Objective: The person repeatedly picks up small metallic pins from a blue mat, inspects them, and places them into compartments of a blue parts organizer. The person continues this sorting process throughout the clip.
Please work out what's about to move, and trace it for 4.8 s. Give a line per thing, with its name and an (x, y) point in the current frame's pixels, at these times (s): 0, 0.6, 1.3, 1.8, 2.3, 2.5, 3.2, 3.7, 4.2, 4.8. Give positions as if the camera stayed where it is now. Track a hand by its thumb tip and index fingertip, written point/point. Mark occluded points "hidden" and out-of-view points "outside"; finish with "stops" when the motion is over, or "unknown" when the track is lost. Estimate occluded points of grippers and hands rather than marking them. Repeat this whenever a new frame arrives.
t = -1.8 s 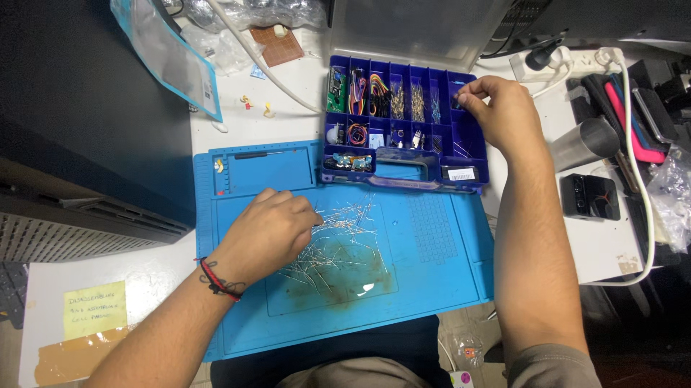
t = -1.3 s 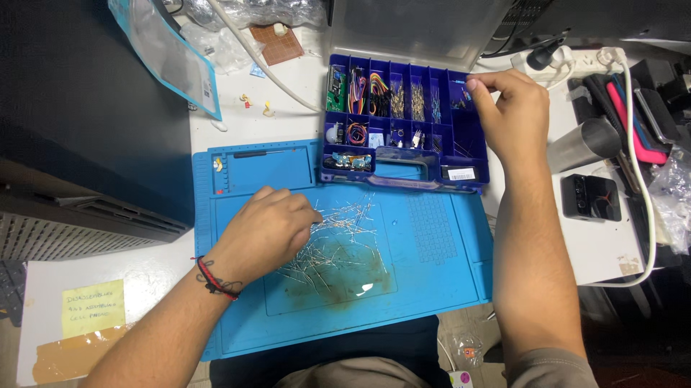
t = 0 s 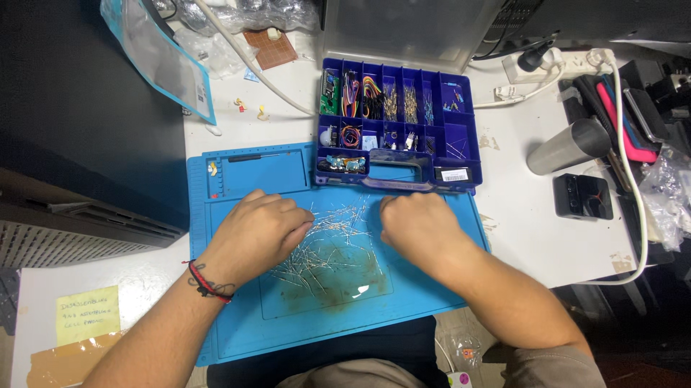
thin metal pin (resistor): hidden hidden hidden hidden hidden hidden hidden (301, 214) (310, 209) (324, 201)
left hand: (307, 224)/(298, 230) (309, 227)/(304, 230) (291, 299)/(315, 219) (308, 232)/(301, 199) (287, 229)/(292, 225) (286, 227)/(287, 223) (298, 222)/(295, 216) (295, 220)/(292, 219) (292, 205)/(307, 199) (314, 219)/(327, 195)
right hand: (392, 219)/(400, 221) (467, 92)/(466, 88) (392, 166)/(385, 163) (351, 200)/(345, 198) (343, 204)/(338, 204) (345, 204)/(340, 204) (345, 204)/(340, 205) (344, 206)/(339, 206) (341, 206)/(337, 204) (334, 199)/(334, 199)

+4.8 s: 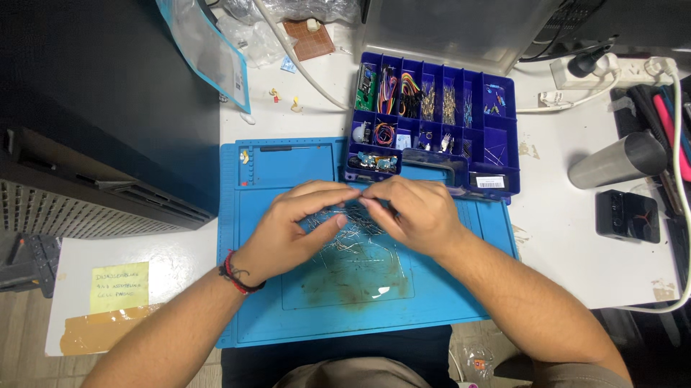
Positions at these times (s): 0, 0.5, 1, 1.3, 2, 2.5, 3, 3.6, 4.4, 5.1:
left hand: (344, 217)/(360, 193) (348, 215)/(354, 209) (350, 219)/(353, 205) (347, 216)/(355, 210) (345, 212)/(352, 209) (335, 202)/(344, 205) (341, 209)/(349, 208) (322, 185)/(324, 183) (328, 192)/(332, 194) (321, 212)/(320, 206)
right hand: (364, 198)/(365, 197) (355, 205)/(354, 204) (358, 207)/(359, 207) (357, 209)/(358, 209) (360, 203)/(360, 208) (366, 200)/(366, 205) (360, 210)/(362, 206) (409, 145)/(410, 150) (465, 96)/(474, 91) (386, 188)/(401, 181)

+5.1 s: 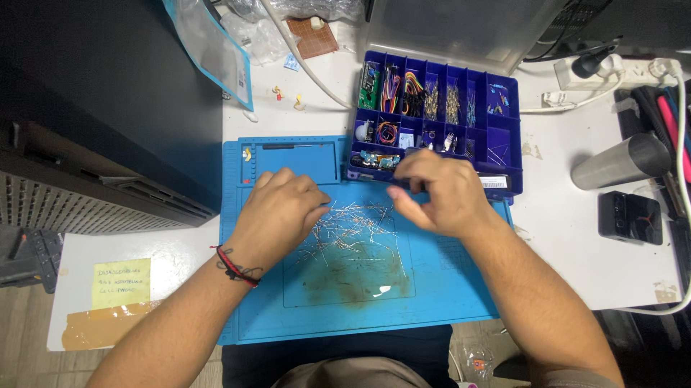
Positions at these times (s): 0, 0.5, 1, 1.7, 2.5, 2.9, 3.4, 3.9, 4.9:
thin metal pin (resistor): hidden hidden (341, 204) (353, 204) (354, 209) (355, 213) (356, 212) (355, 209) (355, 215)
left hand: (323, 211)/(322, 204) (327, 213)/(331, 201) (332, 203)/(337, 200) (344, 209)/(349, 206) (346, 208)/(350, 205) (353, 218)/(354, 214) (352, 215)/(354, 203) (349, 214)/(355, 212) (352, 218)/(349, 219)
right hand: (389, 187)/(404, 181) (370, 201)/(369, 202) (364, 208)/(366, 199) (359, 205)/(357, 196) (358, 210)/(360, 212) stops

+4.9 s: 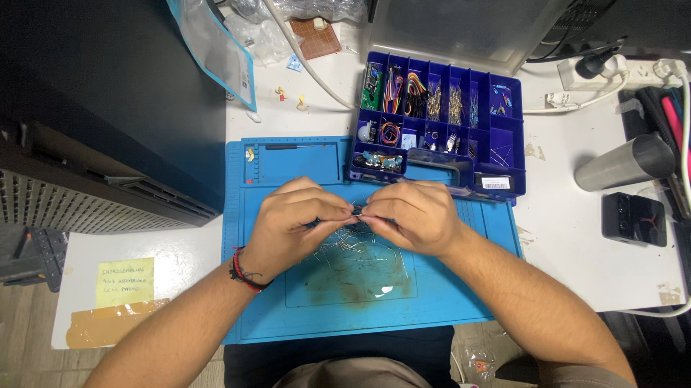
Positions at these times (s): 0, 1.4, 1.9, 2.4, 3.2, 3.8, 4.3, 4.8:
left hand: (354, 218)/(351, 219) (351, 215)/(355, 211) (352, 222)/(352, 221) (350, 215)/(352, 215) (331, 191)/(332, 185) (335, 195)/(335, 190) (328, 213)/(329, 207) (322, 210)/(319, 207)
right hand: (365, 212)/(367, 215) (364, 213)/(368, 215) (361, 219)/(364, 222) (364, 213)/(367, 219) (455, 118)/(458, 128) (485, 102)/(482, 97) (422, 153)/(420, 147) (404, 168)/(403, 167)

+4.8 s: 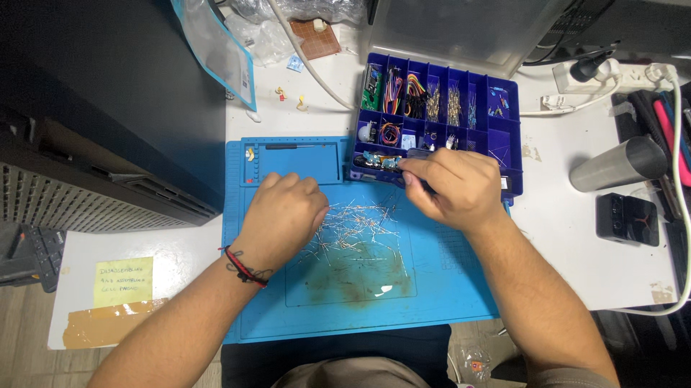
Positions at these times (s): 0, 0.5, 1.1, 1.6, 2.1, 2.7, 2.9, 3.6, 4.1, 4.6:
thin metal pin (resistor): hidden (344, 203) (357, 211) stops
left hand: (323, 209)/(319, 206) (338, 204)/(337, 201) (349, 215)/(350, 206) (352, 216)/(354, 209) (351, 216)/(350, 210) (355, 220)/(353, 215) (354, 221)/(353, 217) (354, 218)/(360, 216) (352, 213)/(356, 205) (353, 214)/(356, 213)
right hand: (406, 168)/(405, 167) (373, 202)/(370, 190) (363, 209)/(365, 208) (361, 212)/(361, 210) (367, 213)/(366, 211) (366, 212)/(369, 217) (365, 214)/(368, 218) (368, 214)/(366, 212) stops

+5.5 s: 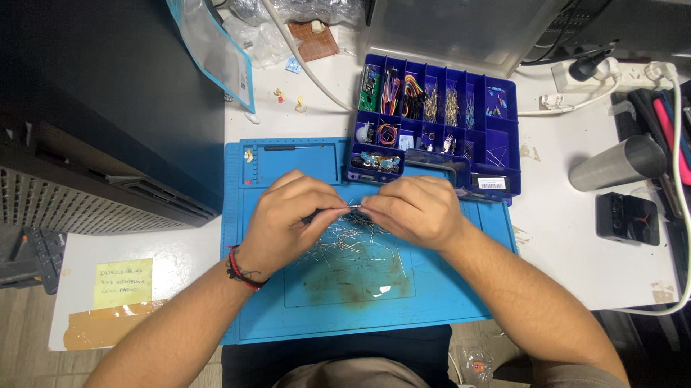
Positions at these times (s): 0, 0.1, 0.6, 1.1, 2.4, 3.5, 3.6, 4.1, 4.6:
thin metal pin (resistor): (354, 207) (356, 205) (361, 197) (460, 91) hidden hidden hidden hidden hidden
left hand: (345, 207)/(348, 209) (345, 207)/(347, 207) (337, 194)/(341, 194) (333, 192)/(337, 191) (320, 222)/(315, 221) (345, 218)/(346, 215) (346, 219)/(348, 213) (351, 229)/(352, 202) (352, 220)/(357, 214)
right hand: (367, 202)/(367, 202) (369, 202)/(369, 202) (377, 195)/(377, 194) (469, 107)/(478, 115) (407, 160)/(416, 171) (362, 227)/(363, 203) (357, 225)/(358, 203) (357, 214)/(358, 210) (358, 213)/(362, 214)

